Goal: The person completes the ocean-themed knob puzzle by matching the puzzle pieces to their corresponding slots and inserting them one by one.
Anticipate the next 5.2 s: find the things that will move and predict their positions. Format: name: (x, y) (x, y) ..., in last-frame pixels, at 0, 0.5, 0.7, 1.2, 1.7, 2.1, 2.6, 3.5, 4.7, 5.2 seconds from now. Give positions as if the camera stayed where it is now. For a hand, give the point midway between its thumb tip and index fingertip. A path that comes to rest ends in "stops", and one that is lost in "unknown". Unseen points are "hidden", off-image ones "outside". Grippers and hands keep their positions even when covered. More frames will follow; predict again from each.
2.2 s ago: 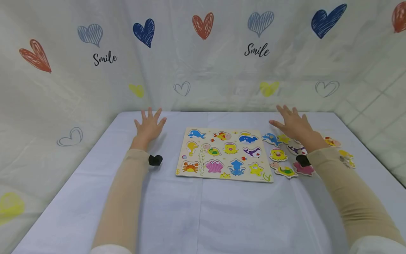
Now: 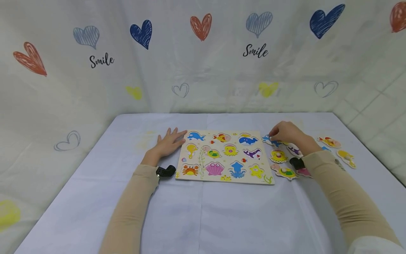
light blue shark puzzle piece: (271, 140) (272, 138) (271, 135) (256, 130) (237, 129) (223, 130) (211, 132) (197, 136) stops
right hand: (276, 139) (278, 136) (276, 133) (261, 129) (242, 126) (228, 128) (215, 131) (202, 134) (198, 134) (203, 130)

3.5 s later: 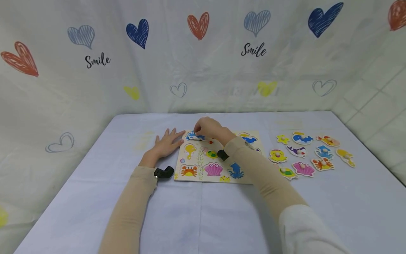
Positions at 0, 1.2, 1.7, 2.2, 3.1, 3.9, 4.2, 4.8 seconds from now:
right hand: (200, 134) (196, 134) (201, 131) (211, 126) (247, 128) (278, 145) (282, 153) (281, 155)

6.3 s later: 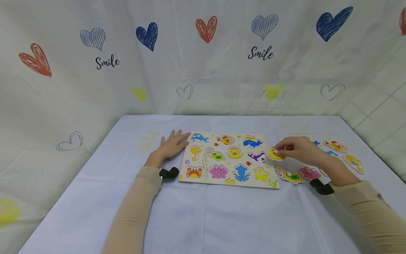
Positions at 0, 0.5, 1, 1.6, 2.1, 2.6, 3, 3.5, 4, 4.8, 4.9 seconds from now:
round yellow pufferfish puzzle piece: (276, 153) (260, 152) (250, 150) (237, 152) stops
right hand: (280, 153) (265, 151) (253, 149) (243, 151) (239, 153) (238, 153) (238, 153) (240, 150) (264, 136) (292, 137) (294, 138)

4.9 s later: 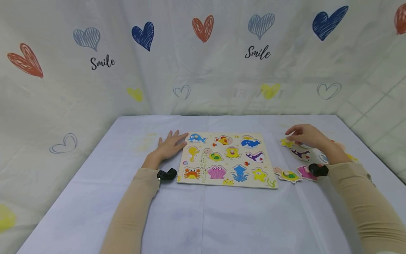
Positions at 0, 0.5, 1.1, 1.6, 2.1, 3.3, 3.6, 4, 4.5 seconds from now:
yellow starfish puzzle piece: (287, 143) (286, 143) (286, 143) (286, 140) (282, 141) (263, 167) (261, 172) stops
right hand: (292, 138) (295, 143) (295, 144) (294, 141) (288, 142) (269, 169) (267, 174) (266, 176) (264, 177)

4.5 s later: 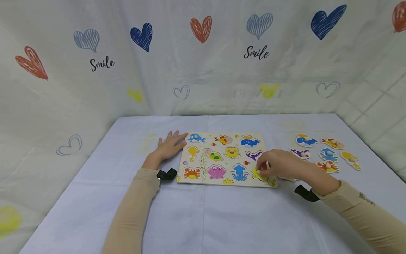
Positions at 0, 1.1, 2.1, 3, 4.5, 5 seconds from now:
dark blue whale puzzle piece: (306, 141) (306, 141) (306, 141) (306, 141) (302, 134) (287, 131)
right hand: (263, 176) (264, 173) (295, 136) (311, 135) (312, 135) (295, 132)

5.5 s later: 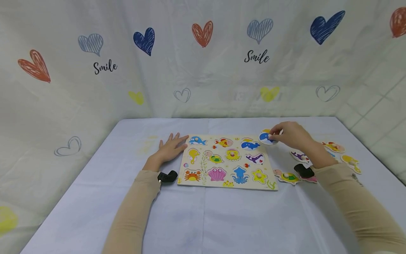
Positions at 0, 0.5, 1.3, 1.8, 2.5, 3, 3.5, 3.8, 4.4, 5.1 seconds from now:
dark blue whale puzzle piece: (268, 138) (257, 141) (250, 144) stops
right hand: (275, 137) (265, 140) (257, 144) (256, 144) (255, 144) (258, 143) (266, 146) (279, 149) (303, 157) (308, 159)

